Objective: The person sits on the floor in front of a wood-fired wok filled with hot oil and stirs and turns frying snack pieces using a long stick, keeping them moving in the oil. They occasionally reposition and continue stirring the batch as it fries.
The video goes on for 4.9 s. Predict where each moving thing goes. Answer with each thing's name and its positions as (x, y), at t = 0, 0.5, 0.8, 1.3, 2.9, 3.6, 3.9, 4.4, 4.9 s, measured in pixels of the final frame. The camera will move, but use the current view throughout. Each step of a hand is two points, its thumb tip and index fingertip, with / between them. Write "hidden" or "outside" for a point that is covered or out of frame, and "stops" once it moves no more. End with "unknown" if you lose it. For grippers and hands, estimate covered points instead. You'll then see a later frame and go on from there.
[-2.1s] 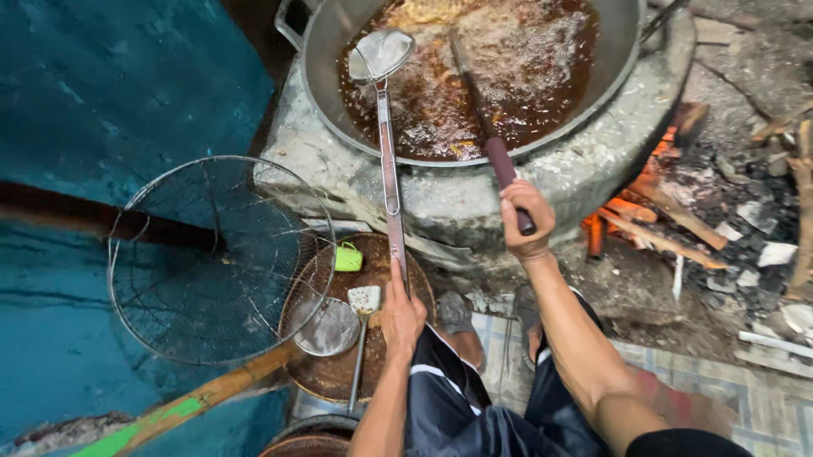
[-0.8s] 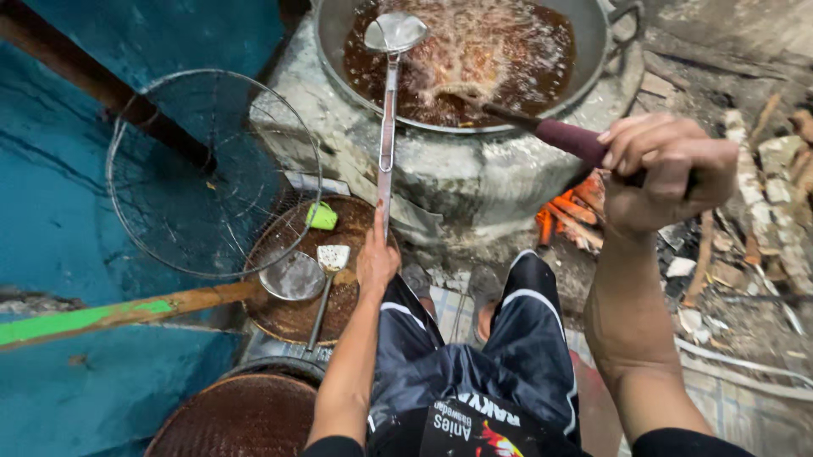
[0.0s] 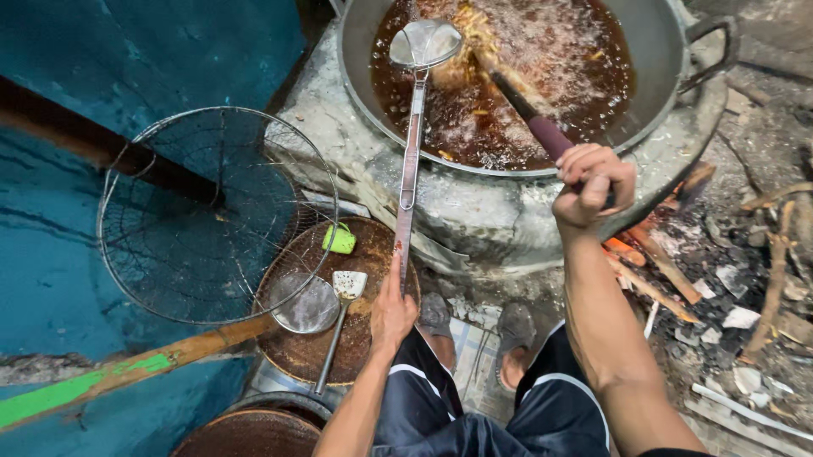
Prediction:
long stirring spatula with maroon handle: (527, 112) (545, 89) (574, 103) (636, 145) (638, 121) (523, 87) (549, 82) (594, 114) (687, 226)
right hand: (607, 175)/(595, 174) (605, 129)/(586, 136) (648, 121)/(626, 139) (807, 145)/(763, 170) outside (580, 121)/(576, 129) (603, 114)/(590, 125) (633, 139)/(626, 157) outside

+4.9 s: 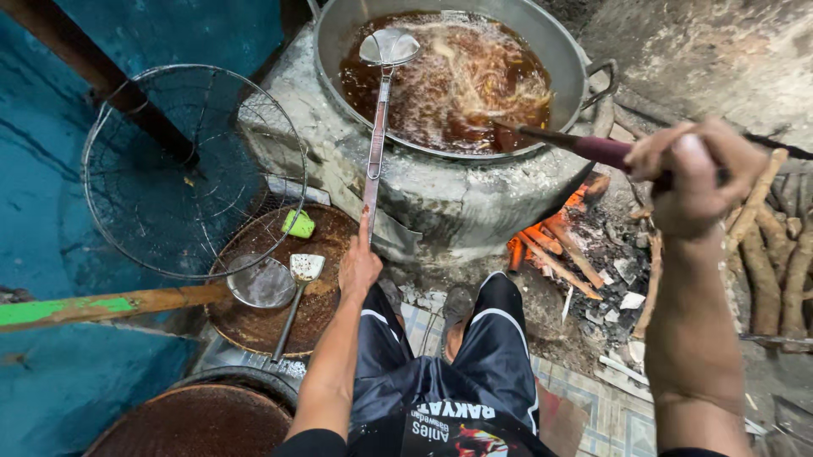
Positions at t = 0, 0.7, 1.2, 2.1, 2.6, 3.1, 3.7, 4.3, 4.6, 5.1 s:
long stirring spatula with maroon handle: (574, 143) (526, 141) (449, 99) (522, 125) (592, 173) (555, 175) (471, 118) (495, 95) (523, 116) (562, 179)
right hand: (693, 139)/(673, 165) (691, 164)/(656, 162) (486, 135)/(484, 139) (559, 159)/(551, 171) (739, 228)/(725, 237) (703, 218)/(693, 219) (512, 157)/(506, 160) (535, 119)/(529, 131) (577, 138)/(570, 149) (656, 224)/(644, 231)

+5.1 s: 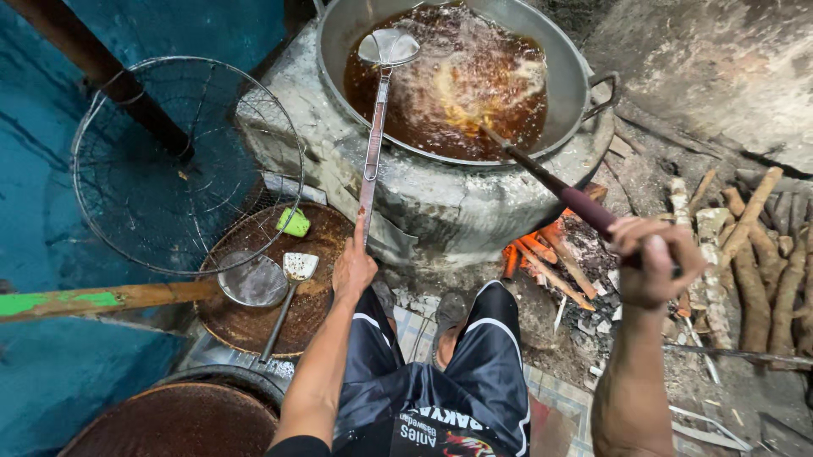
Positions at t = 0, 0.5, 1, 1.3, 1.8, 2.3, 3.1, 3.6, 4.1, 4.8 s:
long stirring spatula with maroon handle: (561, 190) (579, 200) (511, 159) (480, 133) (490, 110) (526, 139) (639, 186) (583, 171) (509, 137) (489, 102)
right hand: (654, 241)/(641, 247) (739, 267)/(731, 263) (597, 203)/(591, 209) (527, 179)/(523, 182) (528, 141)/(518, 147) (584, 167)/(572, 177) (804, 245)/(775, 263) (755, 201)/(718, 210) (588, 162)/(584, 168) (524, 128)/(517, 135)

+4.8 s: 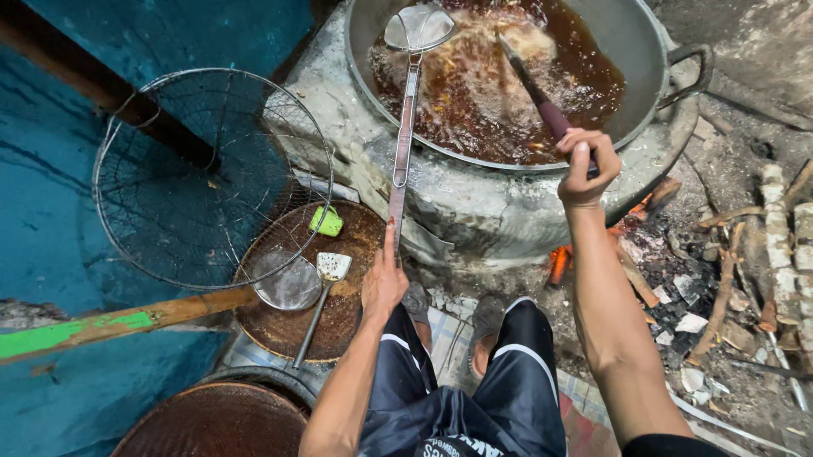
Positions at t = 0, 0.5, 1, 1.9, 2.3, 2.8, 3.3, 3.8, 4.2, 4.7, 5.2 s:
long stirring spatula with maroon handle: (540, 100) (583, 143) (653, 225) (571, 170) (531, 126) (558, 99) (608, 128) (655, 193) (715, 213) (621, 181) (543, 124)
right hand: (584, 133)/(574, 140) (634, 190)/(620, 199) (785, 305)/(753, 310) (675, 227)/(672, 230) (580, 180)/(576, 182) (591, 140)/(578, 146) (658, 158)/(639, 168) (759, 239)/(725, 251) outside outside/(801, 246) (620, 161)/(614, 166)

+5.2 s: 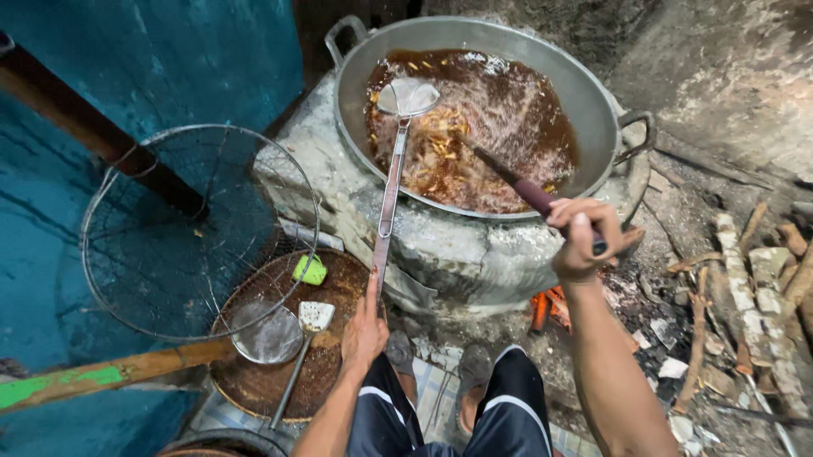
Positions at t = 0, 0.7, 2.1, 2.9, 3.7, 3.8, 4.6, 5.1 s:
long stirring spatula with maroon handle: (514, 182) (536, 161) (669, 259) (517, 189) (524, 166) (534, 176) (647, 280) (631, 266)
right hand: (583, 214)/(578, 219) (574, 190)/(564, 198) outside (585, 218)/(580, 223) (550, 191)/(542, 202) (566, 201)/(557, 214) outside/(810, 393) outside

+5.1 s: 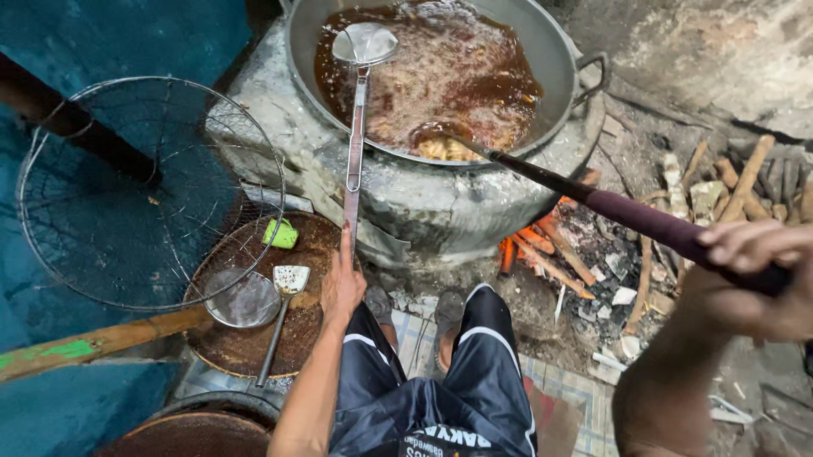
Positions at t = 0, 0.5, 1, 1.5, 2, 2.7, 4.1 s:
long stirring spatula with maroon handle: (587, 196) (485, 145) (458, 117) (495, 142) (559, 199) (530, 197) (493, 133)
right hand: (812, 276)/(763, 266) (575, 178)/(574, 185) (498, 152)/(493, 160) (526, 187)/(517, 194) (642, 258)/(626, 263) (690, 272)/(682, 267) (516, 176)/(509, 184)

